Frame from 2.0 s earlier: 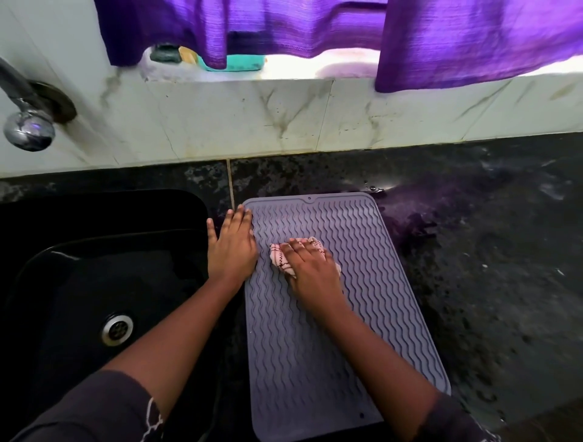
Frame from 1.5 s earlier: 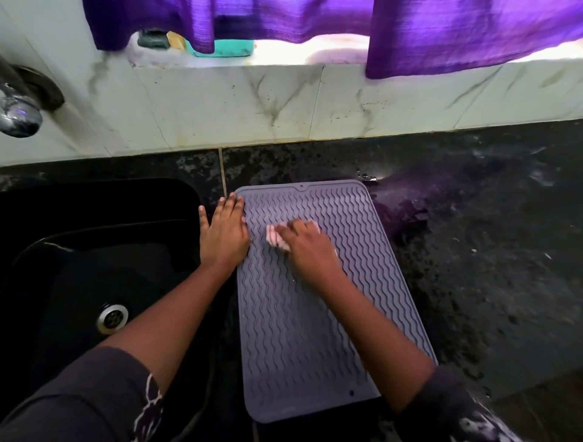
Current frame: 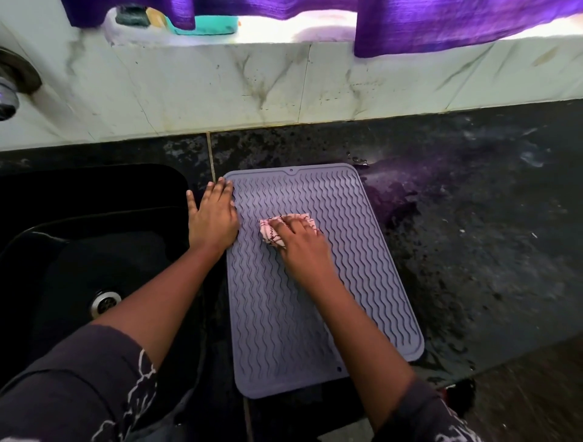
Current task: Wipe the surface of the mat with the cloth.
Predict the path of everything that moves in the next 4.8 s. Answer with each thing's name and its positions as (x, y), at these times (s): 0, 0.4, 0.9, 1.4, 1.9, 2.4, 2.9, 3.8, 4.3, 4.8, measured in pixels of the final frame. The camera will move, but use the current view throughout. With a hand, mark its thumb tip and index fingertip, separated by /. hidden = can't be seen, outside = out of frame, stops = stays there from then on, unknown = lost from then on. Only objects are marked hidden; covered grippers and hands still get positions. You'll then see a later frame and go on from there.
pink checkered cloth: (287, 230) (286, 284) (301, 318) (295, 292) (303, 309) (321, 317) (330, 350) (345, 392) (291, 393) (240, 190)
left hand: (230, 202)/(227, 179) (230, 202)/(226, 180) (230, 202)/(227, 180) (245, 264)/(239, 236) (245, 265)/(240, 236) (244, 264)/(238, 236) (245, 264)/(240, 237) (243, 264)/(239, 237) (229, 262)/(233, 236) (212, 218)/(209, 197)
right hand: (283, 241)/(275, 215) (293, 280)/(273, 256) (308, 327)/(280, 300) (301, 307)/(275, 277) (311, 319)/(285, 285) (329, 331)/(307, 297) (350, 357)/(316, 324) (355, 406)/(331, 365) (301, 401)/(278, 365) (240, 180)/(240, 174)

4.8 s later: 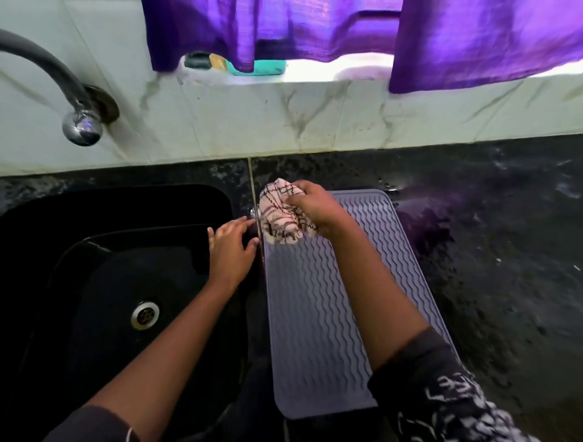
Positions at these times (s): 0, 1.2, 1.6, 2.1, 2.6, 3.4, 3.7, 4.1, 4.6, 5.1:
pink checkered cloth: (284, 212) (284, 206) (282, 207) (284, 241) (287, 224) (289, 241) (290, 233) (282, 242) (289, 291) (295, 320)
left hand: (255, 237)/(252, 217) (252, 225)/(252, 201) (245, 215)/(262, 194) (251, 213)/(263, 193) (254, 211)/(264, 195) (261, 210)/(263, 196) (262, 211)/(263, 197) (263, 210)/(263, 197) (266, 212)/(264, 196) (267, 228)/(265, 205)
right hand: (285, 203)/(284, 197) (274, 224)/(270, 200) (283, 213)/(275, 196) (280, 253)/(267, 232) (253, 238)/(265, 213) (271, 249)/(274, 224) (267, 235)/(276, 215) (263, 246)/(273, 229) (274, 294)/(283, 268) (272, 336)/(279, 301)

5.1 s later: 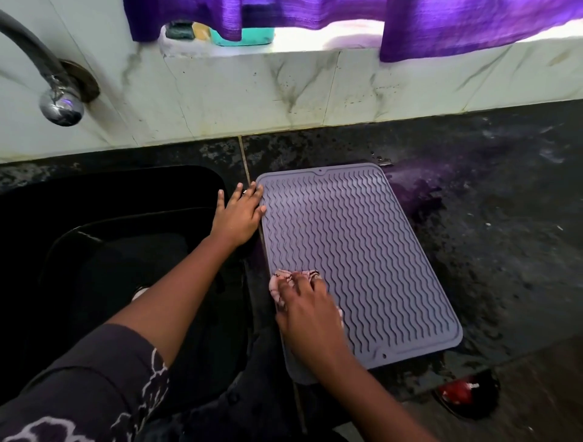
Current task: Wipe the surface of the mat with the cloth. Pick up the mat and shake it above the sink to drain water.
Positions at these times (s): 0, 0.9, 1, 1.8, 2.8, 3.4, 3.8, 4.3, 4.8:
pink checkered cloth: (298, 290) (316, 328) (317, 332) (332, 387) (341, 292) (392, 266) (451, 220) (474, 157) (457, 156)
left hand: (263, 205)/(259, 182) (273, 235)/(268, 211) (273, 239)/(267, 213) (274, 260)/(268, 235) (275, 259)/(267, 236) (368, 236)/(374, 251) (428, 212)/(446, 210) (458, 165)/(446, 153) (378, 170)/(360, 141)
right hand: (276, 306)/(281, 273) (295, 373)/(294, 336) (298, 356)/(293, 327) outside/(317, 405) (321, 291)/(321, 269) (381, 269)/(372, 237) (466, 198)/(469, 165) (465, 160)/(461, 152) (426, 149)/(430, 125)

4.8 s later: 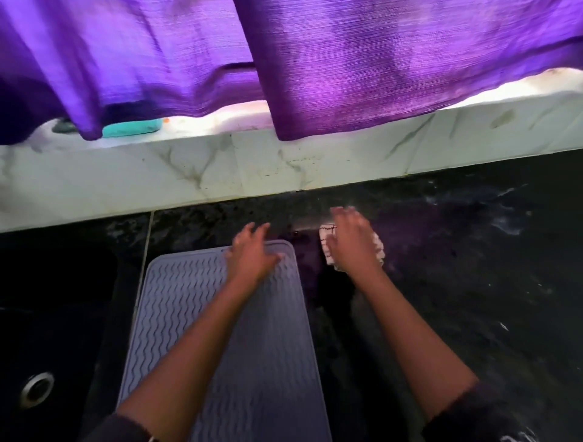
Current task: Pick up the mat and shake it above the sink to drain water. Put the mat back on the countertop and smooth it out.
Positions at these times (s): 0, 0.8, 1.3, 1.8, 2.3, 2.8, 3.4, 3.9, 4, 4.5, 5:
grey silicone drying mat: (223, 355) (164, 395) hidden outside hidden (209, 359) (229, 349) (225, 351) (225, 351) (226, 354) (229, 356)
left hand: (281, 252)/(264, 219) (93, 256)/(88, 257) outside unknown
right hand: (330, 230)/(335, 204) (219, 218)/(224, 213) outside outside unknown

